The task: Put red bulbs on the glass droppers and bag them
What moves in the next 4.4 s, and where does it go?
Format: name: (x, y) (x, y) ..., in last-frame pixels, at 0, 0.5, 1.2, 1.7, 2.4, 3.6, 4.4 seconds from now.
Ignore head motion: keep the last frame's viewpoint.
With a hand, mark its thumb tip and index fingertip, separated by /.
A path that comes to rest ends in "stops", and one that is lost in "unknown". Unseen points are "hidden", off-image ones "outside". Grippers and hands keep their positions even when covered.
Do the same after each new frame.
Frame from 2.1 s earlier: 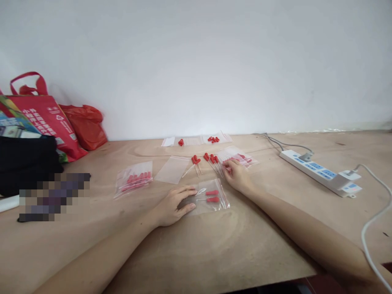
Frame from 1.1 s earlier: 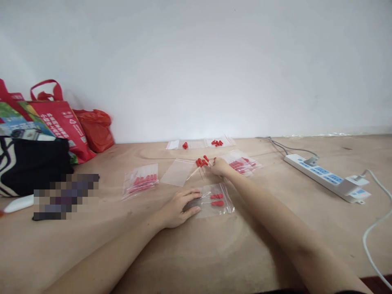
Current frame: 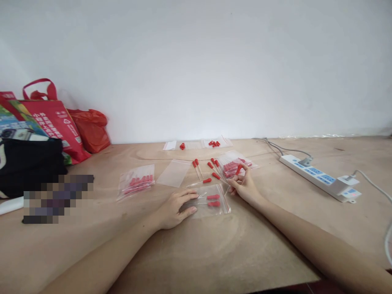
glass dropper with red bulb: (235, 180) (229, 181) (206, 197) stops
glass dropper with red bulb: (221, 180) (221, 180) (221, 180) (221, 180) (230, 181) (227, 181) (232, 181)
right hand: (228, 180)/(239, 165) (230, 175)/(235, 177) (216, 195)/(213, 194) (227, 183)/(224, 177) (230, 182)/(226, 173) (231, 173)/(230, 177) (242, 168)/(240, 170)

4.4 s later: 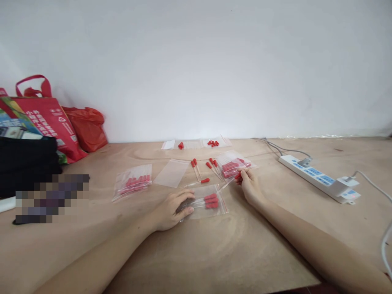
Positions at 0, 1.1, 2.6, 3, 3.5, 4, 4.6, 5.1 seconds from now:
clear zip bag: (205, 202) (204, 201) (202, 200) (202, 200) (202, 200) (201, 200) (199, 210) (184, 214)
glass dropper with red bulb: (230, 181) (208, 194) hidden hidden hidden hidden hidden hidden
glass dropper with red bulb: (198, 183) (198, 183) (235, 180) (231, 178) (208, 189) hidden hidden hidden
left hand: (192, 209)/(196, 200) (192, 208)/(197, 194) (191, 207)/(197, 195) (191, 207)/(197, 196) (191, 206)/(197, 193) (191, 207)/(197, 193) (193, 214)/(197, 190) (194, 199)/(191, 180)
right hand: (241, 168)/(238, 171) (211, 191)/(215, 190) (244, 169)/(243, 171) (236, 170)/(237, 173) (213, 185)/(216, 184) (208, 185)/(211, 186) (207, 192)/(213, 193) (205, 189)/(207, 191)

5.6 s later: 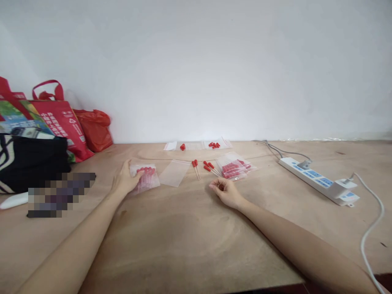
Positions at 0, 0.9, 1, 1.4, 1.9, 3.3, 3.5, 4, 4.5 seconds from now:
clear zip bag: (143, 176) (157, 177) stops
clear zip bag: (175, 172) (181, 184) (180, 185) (179, 190) (189, 203) (191, 205) (191, 205) (188, 203) (186, 201)
glass dropper with red bulb: (198, 169) hidden hidden hidden (214, 176) (223, 189) (222, 188) (220, 190) (223, 186)
left hand: (142, 169)/(131, 159) (190, 199)/(191, 193) unknown
right hand: (210, 186)/(211, 189) (195, 172)/(197, 168) (197, 170)/(199, 168) (204, 171)/(204, 169) (214, 177)/(212, 174) (219, 187)/(227, 170) (219, 187)/(226, 171) (218, 186)/(225, 175) (223, 181)/(230, 174)

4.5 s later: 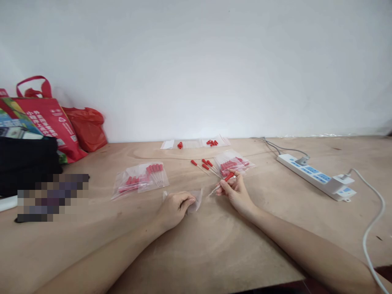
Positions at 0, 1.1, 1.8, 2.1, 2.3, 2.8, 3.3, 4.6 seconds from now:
glass dropper with red bulb: (221, 185) (220, 185) (221, 185) (221, 185) (221, 186) (221, 189) (222, 188) (213, 204)
left hand: (193, 199)/(194, 207) (193, 199)/(194, 207) (192, 197)/(193, 204) (190, 194)/(191, 200) (190, 195)/(191, 200) (203, 204)/(201, 189) (196, 194)/(197, 200) (204, 206)/(203, 208)
right hand: (221, 180)/(228, 172) (223, 180)/(230, 173) (225, 179)/(232, 172) (224, 180)/(231, 173) (223, 180)/(229, 172) (220, 181)/(223, 172) (223, 182)/(222, 172) (198, 200)/(210, 201)

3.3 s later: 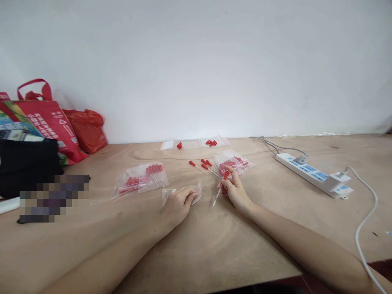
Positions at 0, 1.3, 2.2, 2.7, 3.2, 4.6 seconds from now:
clear zip bag: (182, 195) (187, 198) (183, 195) (181, 195) (181, 196) (190, 193)
glass dropper with red bulb: (221, 187) (212, 203) (212, 203) (217, 199) (216, 176) (205, 190)
left hand: (195, 194)/(197, 199) (203, 205)/(202, 207) (196, 197)/(193, 204) (194, 195)/(191, 202) (194, 195)/(191, 204) (195, 201)/(197, 184)
right hand: (221, 181)/(221, 171) (197, 200)/(209, 200) (201, 195)/(205, 198) (209, 192)/(211, 194) (217, 172)/(223, 161) (205, 195)/(209, 187)

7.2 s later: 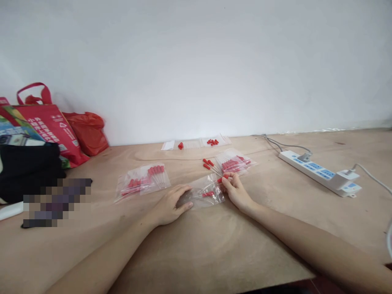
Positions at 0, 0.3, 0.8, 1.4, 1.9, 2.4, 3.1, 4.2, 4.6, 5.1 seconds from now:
glass dropper with red bulb: (214, 185) (203, 192) stops
glass dropper with red bulb: (212, 170) (212, 170) (211, 169) (229, 170) (215, 181) (201, 189) stops
glass dropper with red bulb: (210, 166) (210, 166) (210, 166) (210, 166) (210, 166) (210, 166) (207, 168) (230, 173) (227, 177) (211, 184)
right hand: (223, 176)/(225, 177) (214, 188)/(214, 190) (208, 168)/(208, 165) (235, 157)/(236, 153) (224, 171)/(227, 170) (215, 182)/(211, 185) (207, 165)/(209, 165) (237, 160)/(239, 158) (231, 168)/(234, 167) (215, 184)/(220, 183)

